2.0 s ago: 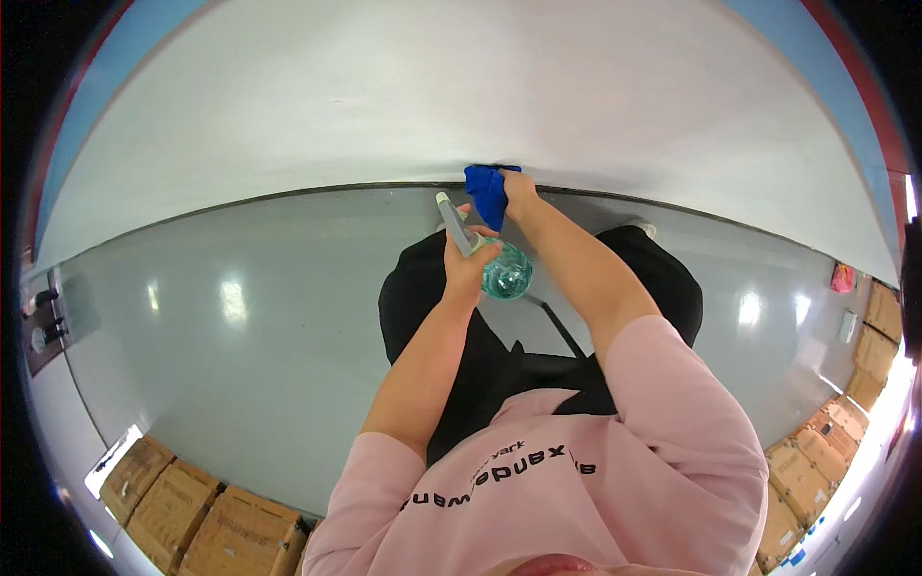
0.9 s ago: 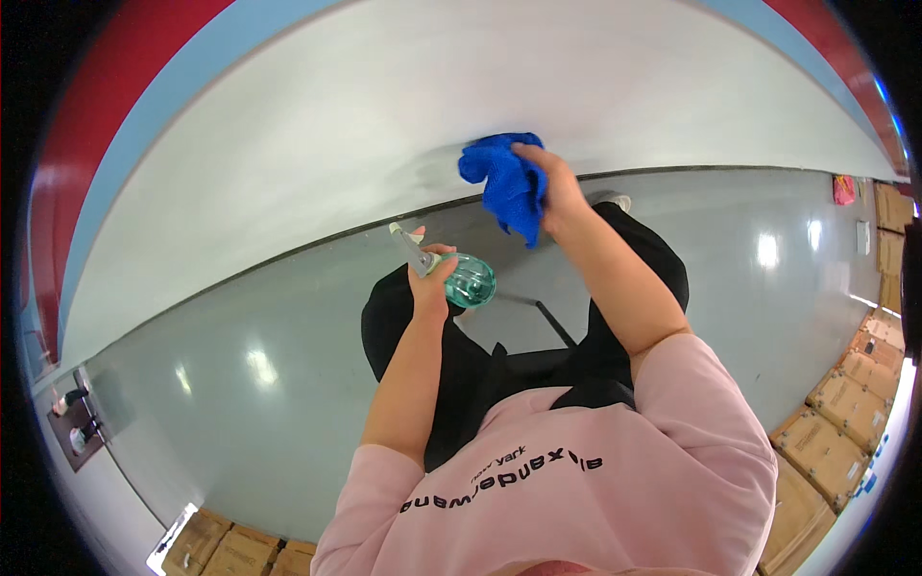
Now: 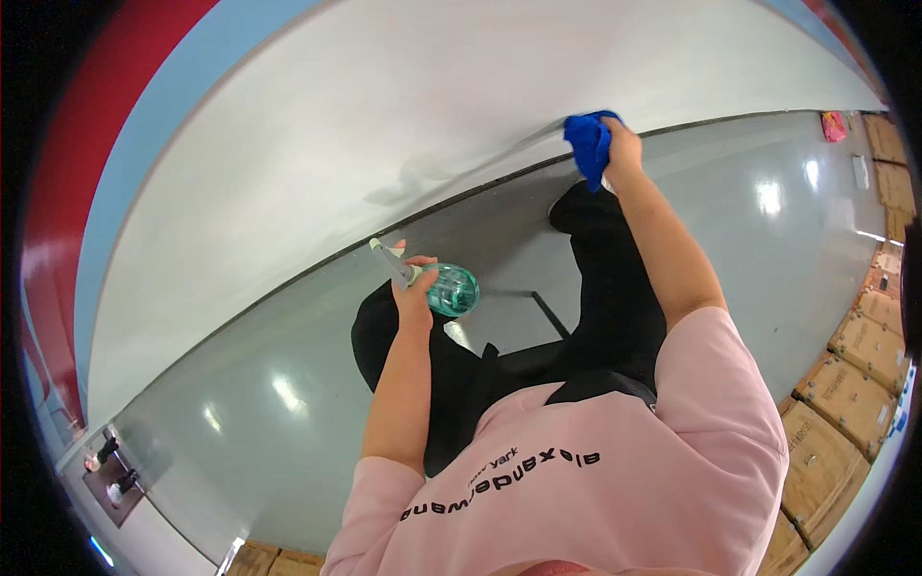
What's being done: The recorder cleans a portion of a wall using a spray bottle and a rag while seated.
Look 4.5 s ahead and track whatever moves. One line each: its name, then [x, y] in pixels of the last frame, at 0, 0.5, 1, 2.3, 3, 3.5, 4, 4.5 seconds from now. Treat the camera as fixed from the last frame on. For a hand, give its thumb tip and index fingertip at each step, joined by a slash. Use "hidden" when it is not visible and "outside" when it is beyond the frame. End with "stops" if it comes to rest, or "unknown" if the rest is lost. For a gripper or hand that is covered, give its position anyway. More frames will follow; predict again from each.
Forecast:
blue rag: [588, 144] [542, 153] [502, 191] [529, 170] [479, 157] [469, 192] [526, 150] [488, 168]
left hand: [429, 272]/[400, 242] [435, 273]/[409, 241] [448, 267]/[425, 237] [440, 270]/[411, 237] stops
right hand: [600, 116]/[591, 118] [558, 137]/[562, 147] [511, 179]/[517, 179] [540, 143]/[541, 151] [491, 112]/[482, 120] [473, 170]/[478, 172] [534, 111]/[526, 117] [491, 128]/[495, 134]

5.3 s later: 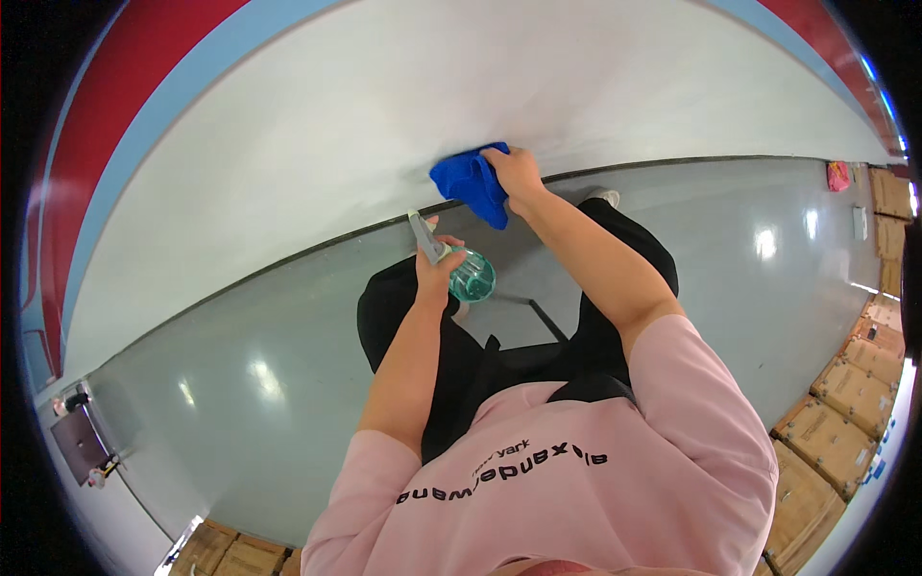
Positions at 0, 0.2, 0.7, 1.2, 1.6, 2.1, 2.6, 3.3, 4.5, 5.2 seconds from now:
blue rag: [471, 180] [455, 148] [425, 210] [440, 206] [507, 118] [588, 60] [567, 181] [698, 89] [542, 102] [549, 170]
left hand: [458, 254]/[433, 219] [457, 253]/[430, 219] [445, 251]/[423, 235] [448, 251]/[417, 227] [445, 243]/[412, 221] [450, 243]/[417, 217] [440, 251]/[409, 227] [444, 245]/[414, 219] [448, 248]/[421, 219] [451, 251]/[424, 222]
right hand: [481, 154]/[478, 162] [471, 101]/[467, 111] [423, 183]/[427, 180] [444, 179]/[443, 183] [534, 60]/[517, 65] [573, 97]/[559, 71] [565, 172]/[568, 162] [722, 78]/[729, 74] [556, 80]/[587, 76] [559, 152]/[569, 147]

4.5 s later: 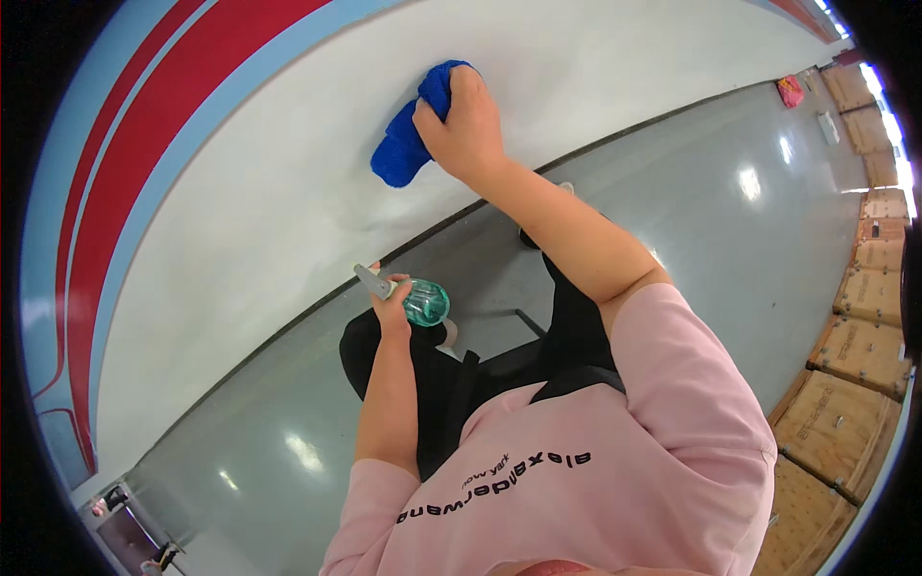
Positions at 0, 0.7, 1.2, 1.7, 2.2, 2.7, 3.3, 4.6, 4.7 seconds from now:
blue rag: [413, 130] [479, 183] [458, 82] [420, 138] [504, 196] [383, 248] [474, 193] [432, 212] [433, 214]
right hand: [419, 106]/[444, 91] [482, 164]/[492, 155] [479, 54]/[494, 47] [412, 167]/[399, 165] [516, 171]/[528, 174] [387, 230]/[393, 223] [480, 179]/[486, 178] [441, 191]/[447, 192] [442, 193]/[448, 192]

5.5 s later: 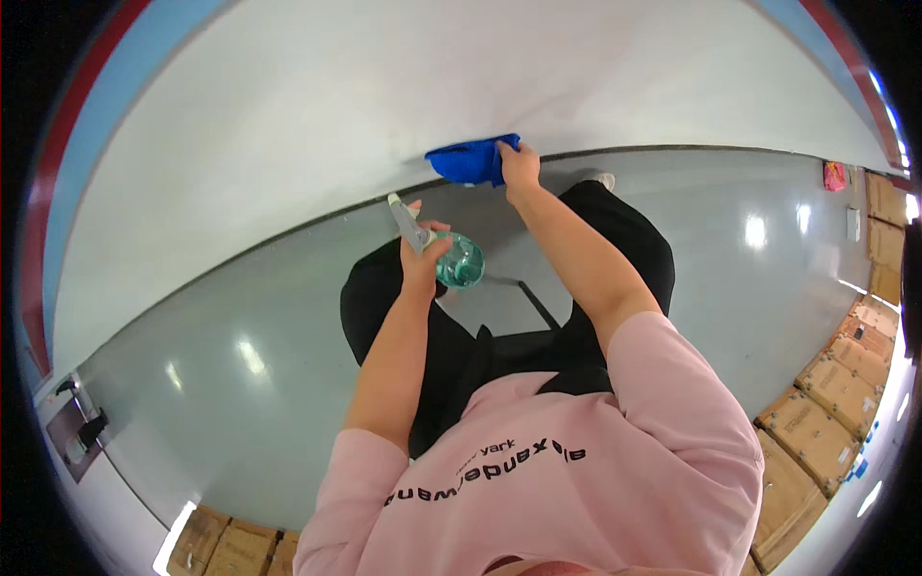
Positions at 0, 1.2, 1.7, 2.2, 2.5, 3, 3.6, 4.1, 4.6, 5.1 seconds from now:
blue rag: [473, 161] [439, 168] [409, 166] [405, 169] [458, 164] [489, 158] [534, 258] [516, 269] [539, 272] [538, 259]
green spray bottle: [445, 251] [444, 253] [450, 252] [453, 250] [449, 249] [451, 244] [512, 329] [545, 322] [585, 335] [562, 318]
left hand: [447, 238]/[417, 201] [445, 241]/[418, 204] [448, 241]/[422, 206] [450, 239]/[434, 219] [450, 238]/[426, 206] [451, 232]/[421, 194] [517, 334]/[515, 263] [565, 301]/[514, 244] [543, 304]/[523, 272] [543, 288]/[525, 241]
right hand: [496, 142]/[502, 143] [466, 147]/[468, 147] [435, 144]/[435, 144] [432, 140]/[430, 141] [482, 135]/[481, 136] [497, 140]/[501, 138] [531, 250]/[518, 218] [531, 350]/[540, 268] [571, 333]/[574, 268] [549, 320]/[545, 270]

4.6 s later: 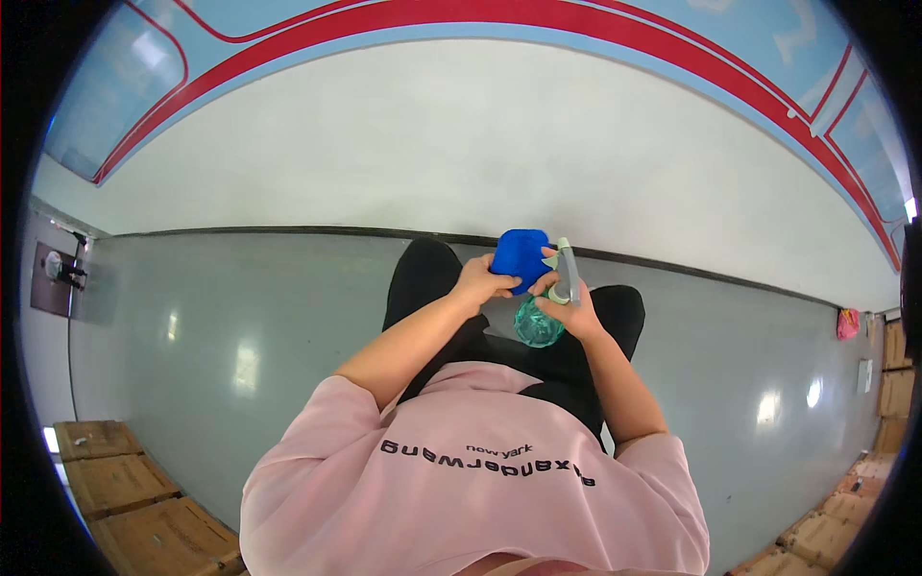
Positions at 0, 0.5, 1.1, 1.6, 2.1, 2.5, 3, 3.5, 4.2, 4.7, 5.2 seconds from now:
blue rag: [521, 259] [524, 256] [501, 261] [517, 252] [531, 71] [524, 153] [530, 130] [567, 90] [594, 89] [611, 138] [604, 166]
green spray bottle: [546, 308] [533, 311] [524, 322] [539, 314] [557, 306] [555, 305] [552, 305] stops
left hand: [518, 275]/[511, 266] [522, 273]/[519, 246] [506, 261]/[505, 236] [520, 254]/[522, 222] [518, 93]/[537, 68] [529, 158]/[542, 151] [518, 135]/[538, 124] [555, 101]/[575, 93] [579, 97]/[597, 90] [596, 143]/[606, 137] [604, 169]/[612, 165]
right hand: [535, 300]/[545, 248] [521, 308]/[528, 268] [508, 311]/[513, 280] [521, 300]/[526, 270] [558, 284]/[559, 260] [553, 283]/[553, 260] [550, 284]/[549, 261] [548, 285]/[546, 262] stops

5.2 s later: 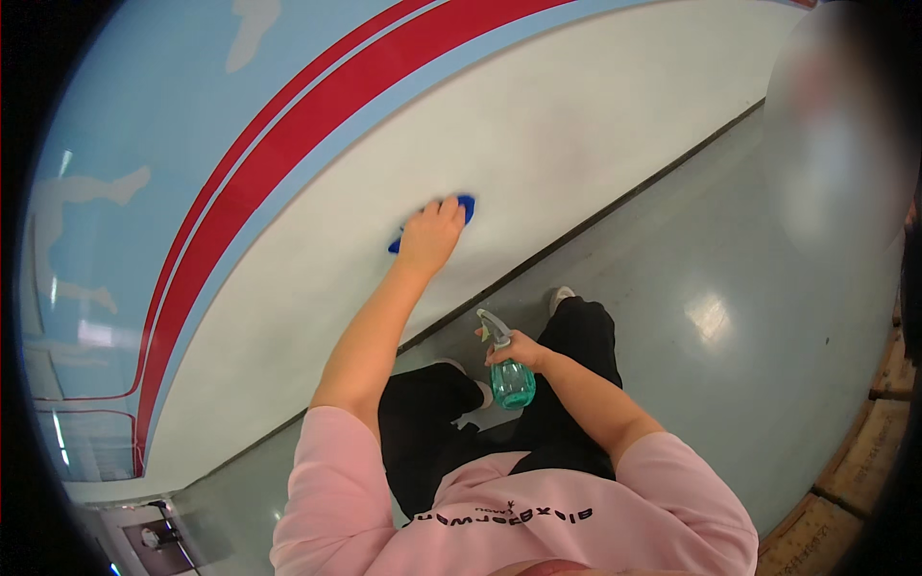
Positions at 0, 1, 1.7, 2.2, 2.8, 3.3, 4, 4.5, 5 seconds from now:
blue rag: [444, 217] [272, 256] [220, 388] [304, 344] [306, 342] [324, 327] [338, 333] [248, 326] [320, 351]
green spray bottle: [509, 370] [512, 365] [521, 360] [524, 358] [523, 358] [524, 357] [521, 362] stops
left hand: [446, 221]/[451, 209] [270, 276]/[269, 249] [199, 386]/[198, 394] [282, 348]/[281, 362] [280, 339]/[273, 350] [305, 323]/[294, 334] [319, 327]/[309, 337] [232, 321]/[220, 333] [298, 346]/[294, 354]
right hand: [489, 360]/[474, 334] [492, 354]/[479, 329] [503, 348]/[493, 325] [507, 347]/[496, 325] [507, 347]/[496, 325] [506, 345]/[497, 322] [503, 350]/[493, 326] stops

